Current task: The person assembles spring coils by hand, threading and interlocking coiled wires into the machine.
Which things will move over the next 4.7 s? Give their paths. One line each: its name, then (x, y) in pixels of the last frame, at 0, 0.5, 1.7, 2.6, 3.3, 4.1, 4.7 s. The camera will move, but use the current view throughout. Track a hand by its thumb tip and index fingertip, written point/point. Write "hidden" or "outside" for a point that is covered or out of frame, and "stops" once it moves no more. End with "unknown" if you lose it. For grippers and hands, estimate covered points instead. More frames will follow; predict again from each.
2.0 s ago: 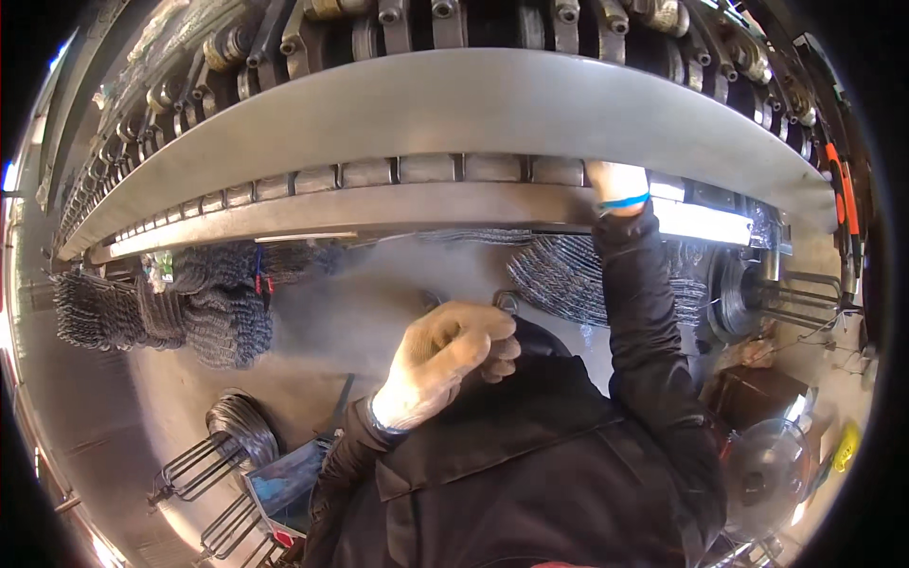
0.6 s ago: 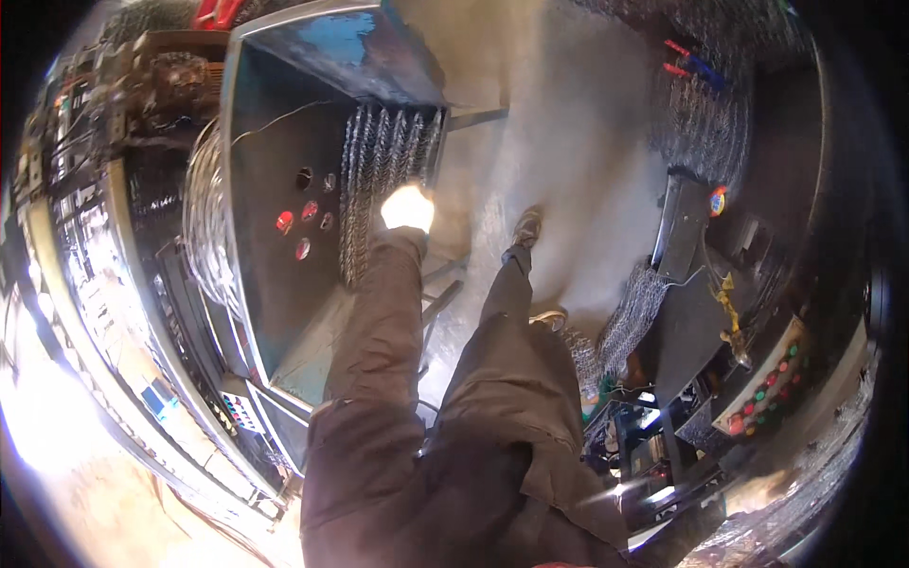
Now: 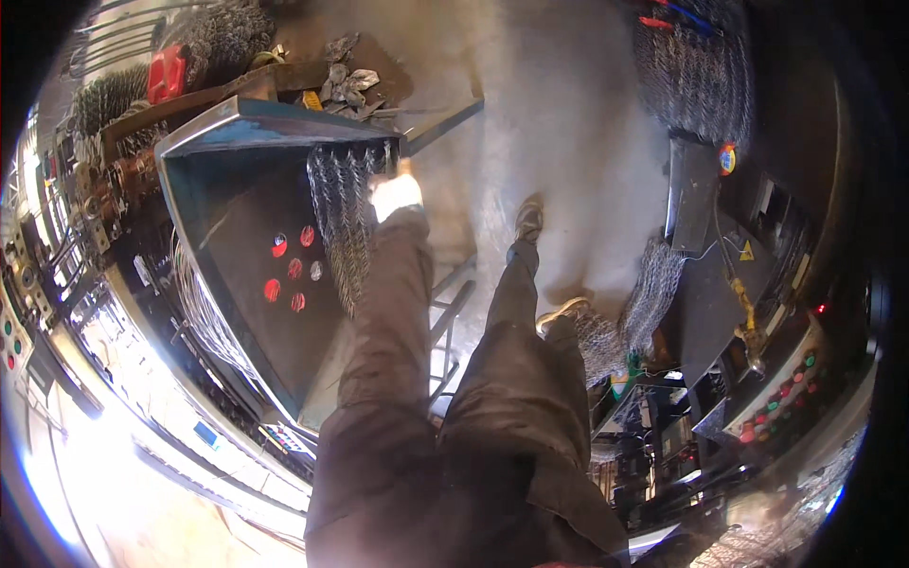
bundle of nested wire spring coils: (384, 199) (295, 227) (623, 545) (609, 550) (598, 564) (594, 551) (612, 528)
left hand: (399, 167)/(378, 183) (296, 232)/(293, 231) (615, 554)/(624, 537) outside/(616, 565) outside/(603, 567) outside/(594, 563) (600, 557)/(610, 541)
right hand: (787, 486)/(795, 484) (787, 486)/(794, 486) (639, 560)/(650, 558) (645, 554)/(645, 555) outside (632, 554)/(638, 558) (635, 538)/(640, 543)

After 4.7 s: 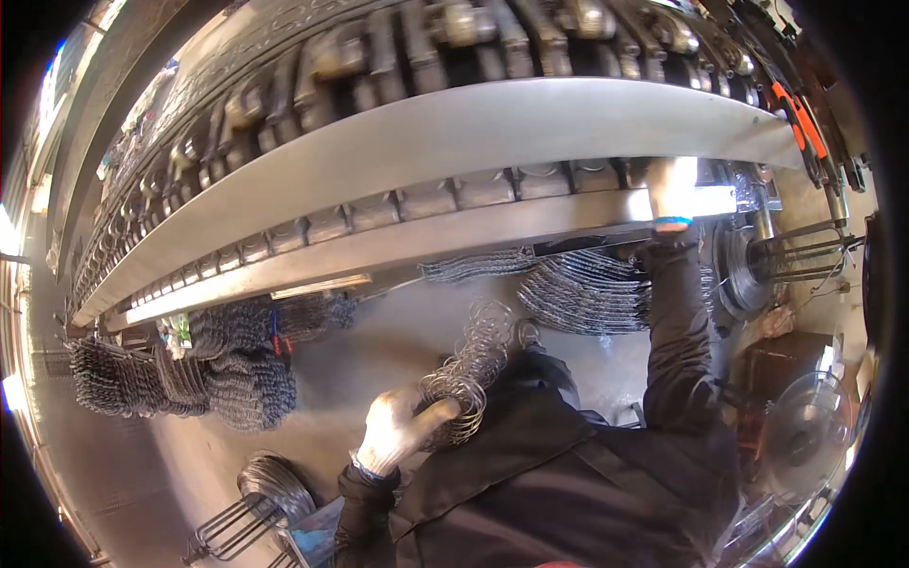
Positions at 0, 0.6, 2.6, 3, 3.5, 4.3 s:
bundle of nested wire spring coils: (466, 376) (340, 397) (457, 362) (493, 371) (450, 369) (260, 416)
left hand: (454, 408)/(435, 400) (333, 423)/(325, 425) (439, 393)/(431, 391) (465, 407)/(480, 373) (399, 404)/(416, 379) (247, 424)/(255, 430)
right hand: (661, 159)/(665, 139) (505, 174)/(509, 160) (468, 225)/(461, 211) (460, 227)/(463, 209) (464, 216)/(464, 203) (216, 352)/(218, 340)

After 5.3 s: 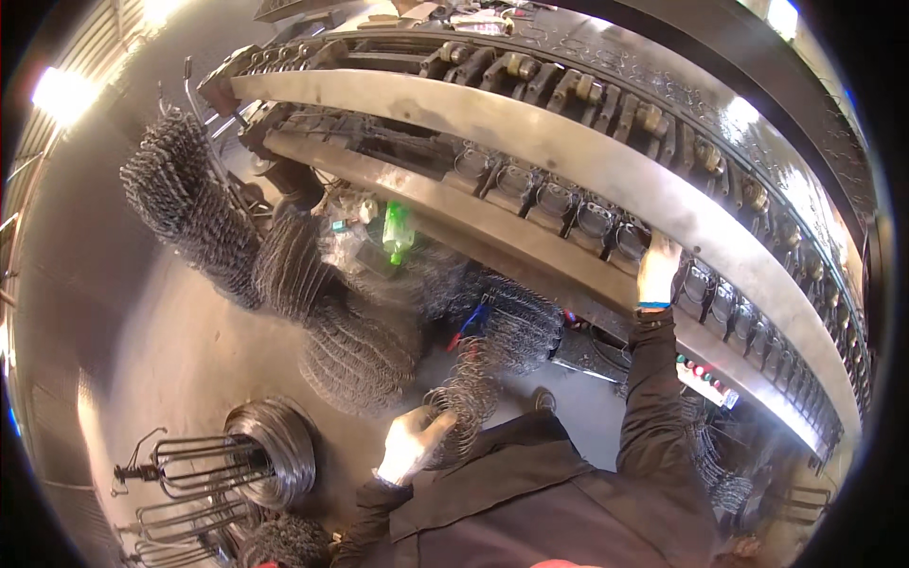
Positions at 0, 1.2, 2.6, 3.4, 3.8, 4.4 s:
bundle of nested wire spring coils: (462, 405) (437, 298) (381, 261) (444, 287) (479, 298) (508, 304)
left hand: (451, 418)/(445, 419) (420, 309)/(407, 307) (372, 267)/(357, 268) (436, 283)/(422, 283) (463, 305)/(452, 295) (494, 310)/(475, 302)
right hand: (654, 245)/(652, 220) (528, 239)/(530, 229) (412, 237)/(413, 227) (475, 260)/(477, 249) (580, 230)/(579, 213) (604, 249)/(611, 234)

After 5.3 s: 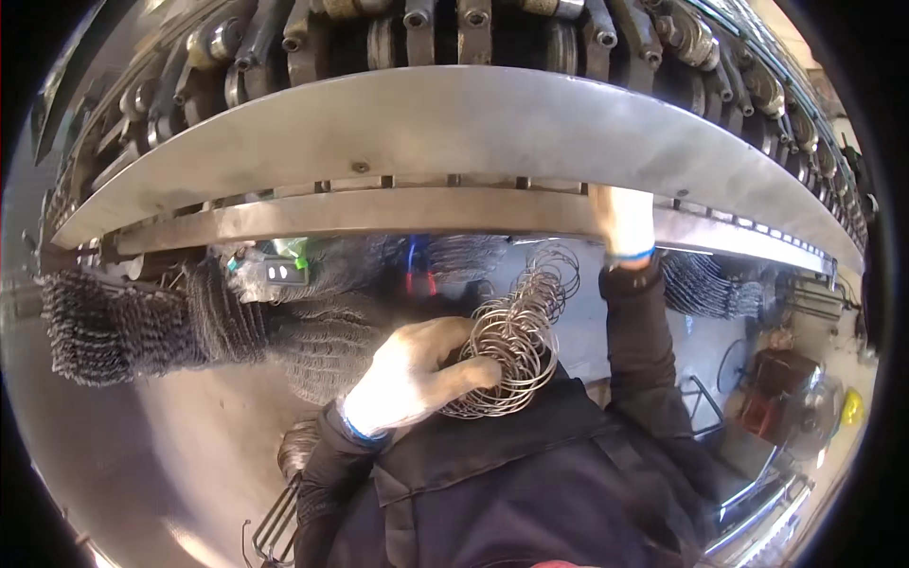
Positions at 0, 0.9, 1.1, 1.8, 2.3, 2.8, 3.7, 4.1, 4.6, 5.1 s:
bundle of nested wire spring coils: (511, 345) (609, 345) (618, 348) (669, 338) (692, 339) (713, 320) (756, 319) (757, 322) (774, 321) (778, 312)
left hand: (499, 373)/(483, 337) (605, 367)/(579, 345) (619, 352)/(593, 338) (670, 337)/(647, 326) (690, 366)/(677, 321) (716, 338)/(698, 297) (757, 325)/(742, 306) (766, 331)/(753, 313) (774, 329)/(763, 317) (778, 317)/(769, 313)
right hand: (600, 178)/(597, 151) (638, 196)/(637, 173) (631, 313)/(618, 292) (686, 289)/(669, 269) (724, 206)/(726, 188) (730, 229)/(734, 209) (733, 202)/(733, 184) (760, 296)/(748, 283) (764, 220)/(765, 206) (768, 238)/(768, 224)

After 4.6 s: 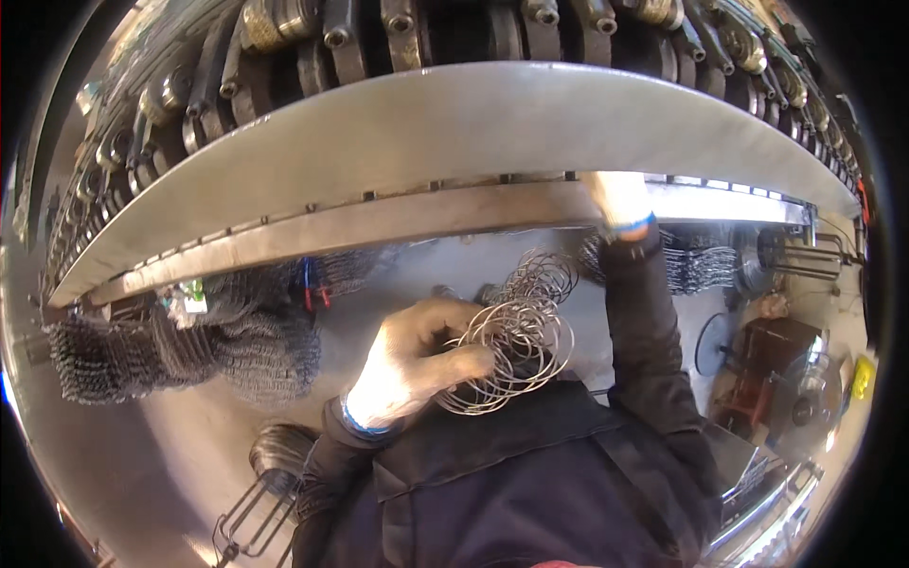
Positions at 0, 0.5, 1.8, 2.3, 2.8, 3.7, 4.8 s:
bundle of nested wire spring coils: (514, 341) (550, 320) (689, 311) (705, 288) (726, 303) (763, 285) (779, 273)
left hand: (492, 359)/(491, 333) (532, 331)/(519, 323) (692, 310)/(677, 285) (702, 276)/(693, 268) (726, 283)/(716, 279) (759, 289)/(750, 287) (783, 280)/(773, 271)
right hand: (585, 157)/(576, 134) (612, 184)/(610, 161) (703, 245)/(686, 230) (712, 238)/(700, 219) (725, 179)/(722, 163) (739, 173)/(740, 157) (782, 259)/(774, 242)

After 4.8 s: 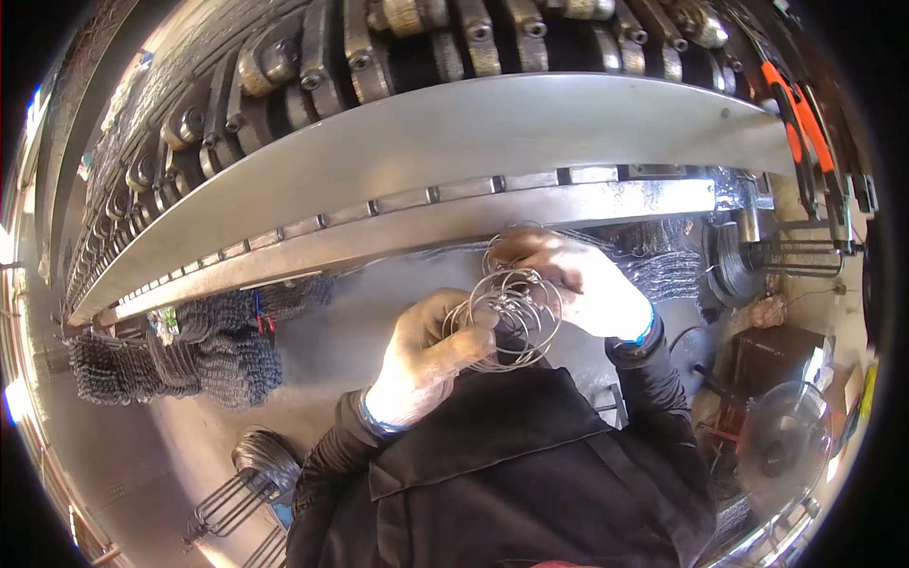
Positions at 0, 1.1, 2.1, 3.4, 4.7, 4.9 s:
bundle of nested wire spring coils: (508, 318) (392, 363) (275, 368) (324, 365) hidden hidden
bundle of nested wire spring coils: hidden hidden hidden (363, 486) (350, 504) (330, 509)
left hand: (480, 334)/(488, 316) (366, 374)/(373, 360) (258, 379)/(266, 370) (369, 453)/(379, 454) (356, 490)/(365, 496) (338, 503)/(349, 506)
right hand: (538, 291)/(526, 264) (612, 148)/(619, 129) (443, 178)/(461, 164) (325, 368)/(325, 362) unknown

